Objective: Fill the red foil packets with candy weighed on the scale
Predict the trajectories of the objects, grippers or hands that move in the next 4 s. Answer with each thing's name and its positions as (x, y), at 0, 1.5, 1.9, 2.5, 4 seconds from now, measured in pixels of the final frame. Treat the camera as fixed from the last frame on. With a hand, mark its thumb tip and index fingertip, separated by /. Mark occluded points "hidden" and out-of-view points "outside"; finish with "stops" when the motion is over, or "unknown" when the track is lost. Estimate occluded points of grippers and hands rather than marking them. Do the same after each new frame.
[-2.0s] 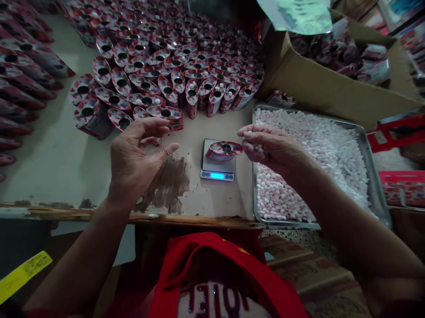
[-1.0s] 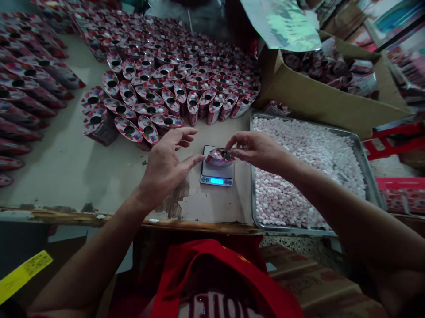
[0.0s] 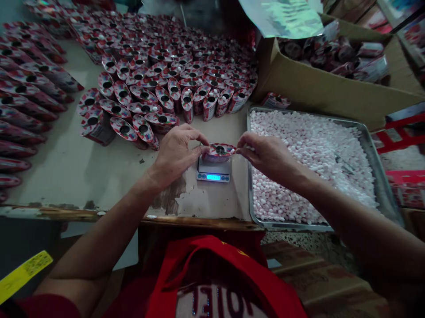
red foil packet: (218, 152) (191, 122) (40, 43) hidden hidden
red foil packet: (162, 121) (162, 121) (162, 121) (164, 120) (219, 157)
left hand: (209, 147)/(208, 146) (193, 121)/(192, 110) (69, 50)/(60, 43) (64, 104)/(61, 89) (73, 73)/(48, 63)

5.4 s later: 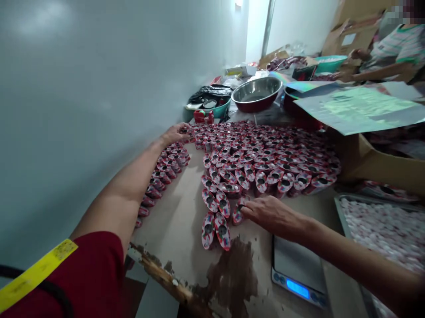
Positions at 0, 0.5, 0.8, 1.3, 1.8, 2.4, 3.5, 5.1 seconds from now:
red foil packet: (185, 132) (187, 151) hidden hidden hidden hidden hidden hidden
red foil packet: (238, 212) (305, 253) (302, 249) (302, 249) (302, 249) (314, 247) (297, 266) (147, 246)
handful of pale pink candies: hidden hidden hidden (403, 283) (375, 269) (396, 260) hidden hidden
left hand: (191, 138)/(191, 131) (193, 153)/(191, 146) (197, 167)/(190, 151) (279, 254)/(285, 236) (286, 260)/(287, 229) (312, 251)/(328, 244) (323, 295)/(296, 256) (232, 252)/(239, 242)
right hand: (254, 212)/(250, 218) (335, 274)/(308, 267) (380, 244)/(382, 261) (381, 264)/(383, 257) (361, 258)/(361, 262) (382, 233)/(407, 256) (390, 252)/(379, 245) (394, 284)/(392, 260)

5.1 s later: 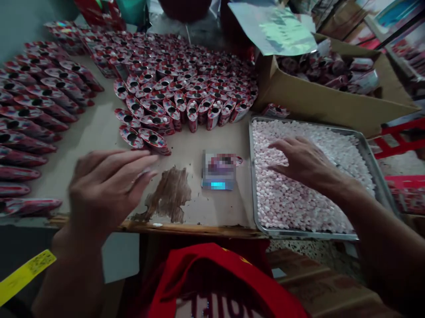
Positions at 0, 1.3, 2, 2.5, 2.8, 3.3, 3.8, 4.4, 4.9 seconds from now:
red foil packet: (224, 163) (278, 144) (266, 146) (223, 161) (223, 162) (223, 162) (221, 165) (224, 163) (227, 163)
handful of pale pink candies: hidden hidden (266, 156) (262, 160) (260, 150) (247, 151) hidden hidden hidden
left hand: (155, 174)/(154, 159) (274, 158)/(280, 161) (258, 145)/(262, 140) (223, 170)/(213, 149) (199, 159)/(194, 145) (197, 158)/(189, 130) (209, 174)/(210, 150) (221, 177)/(222, 149) (222, 172)/(228, 158)
right hand: (265, 163)/(267, 151) (282, 148)/(278, 149) (266, 148)/(269, 140) (255, 150)/(254, 148) (255, 146)/(256, 142) (240, 138)/(245, 139) (217, 161)/(222, 162) (214, 112)/(214, 119) (198, 114)/(199, 118)

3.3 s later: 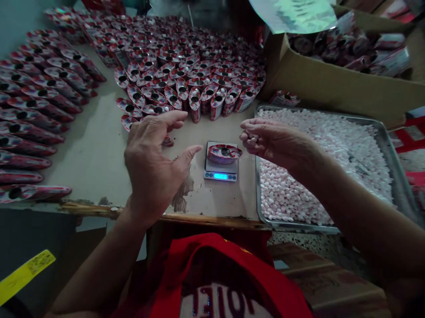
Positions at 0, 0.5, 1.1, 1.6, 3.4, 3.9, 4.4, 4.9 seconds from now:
red foil packet: (224, 153) (221, 155) (226, 154) (229, 155) hidden (64, 163) stops
red foil packet: (195, 104) (195, 104) (195, 104) (191, 110) (222, 156) (221, 155) (224, 154) (218, 157)
left hand: (196, 147)/(185, 115) (210, 165)/(211, 140) (222, 168)/(224, 139) (223, 163)/(230, 148) unknown
right hand: (242, 126)/(247, 127) (217, 151)/(223, 152) (214, 97)/(215, 106) (198, 102)/(200, 106) (251, 137)/(255, 139) (236, 149)/(233, 146) (233, 149)/(230, 152) (231, 149)/(222, 149)

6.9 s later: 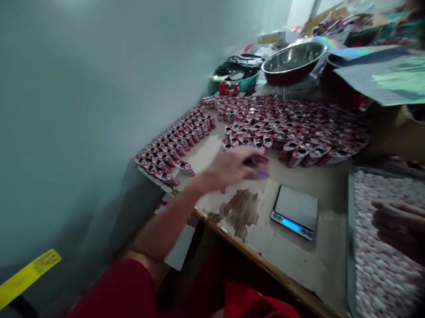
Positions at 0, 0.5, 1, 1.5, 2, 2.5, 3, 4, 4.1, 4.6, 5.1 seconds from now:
red foil packet: (256, 165) (188, 166) (182, 165) stops
red foil packet: (225, 178) (225, 178) (225, 178) (241, 192) (307, 199) (306, 199) (303, 199) (410, 210) (384, 208) (326, 188) (304, 202)
handful of pale pink candies: hidden hidden hidden hidden (371, 206) (348, 198) (328, 192) (385, 220) (377, 220) (352, 216) (370, 223)
left hand: (256, 170)/(264, 161) (188, 176)/(197, 162) (191, 178)/(193, 168) (249, 193)/(251, 184) (297, 207)/(311, 181) (266, 183)/(270, 168) (279, 191)/(280, 174) (378, 203)/(403, 204) (364, 199)/(383, 197) (333, 199)/(317, 179) (300, 213)/(301, 189)

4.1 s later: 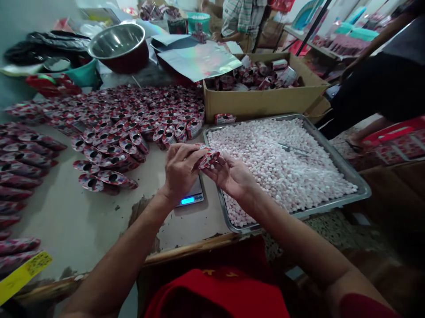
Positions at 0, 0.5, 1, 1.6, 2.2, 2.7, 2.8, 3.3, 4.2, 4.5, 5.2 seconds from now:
red foil packet: (207, 159) (179, 164) (179, 182) (168, 186) (175, 182) outside outside outside (15, 220) stops
red foil packet: (117, 180) (117, 180) (117, 180) (117, 180) (117, 180) (116, 182) (118, 180) (169, 173) (175, 179) stops
handful of pale pink candies: (215, 165) (204, 172) (209, 172) hidden hidden hidden hidden hidden (200, 167) (182, 161) hidden
left hand: (202, 157)/(208, 150) (191, 168)/(179, 157) (184, 191)/(177, 171) (152, 191)/(143, 175) (181, 192)/(173, 174) (47, 200)/(34, 189) (12, 212)/(12, 196) (40, 243)/(27, 224) (159, 187)/(152, 168) (174, 191)/(166, 171) (172, 190)/(165, 169)
right hand: (219, 155)/(215, 152) (206, 175)/(203, 163) (205, 171)/(199, 164) (168, 178)/(172, 181) (168, 173)/(171, 172) (114, 186)/(120, 181) (113, 190)/(120, 185) (170, 174)/(180, 173) (185, 164)/(192, 165) (177, 171)/(177, 175) (186, 163)/(182, 164)

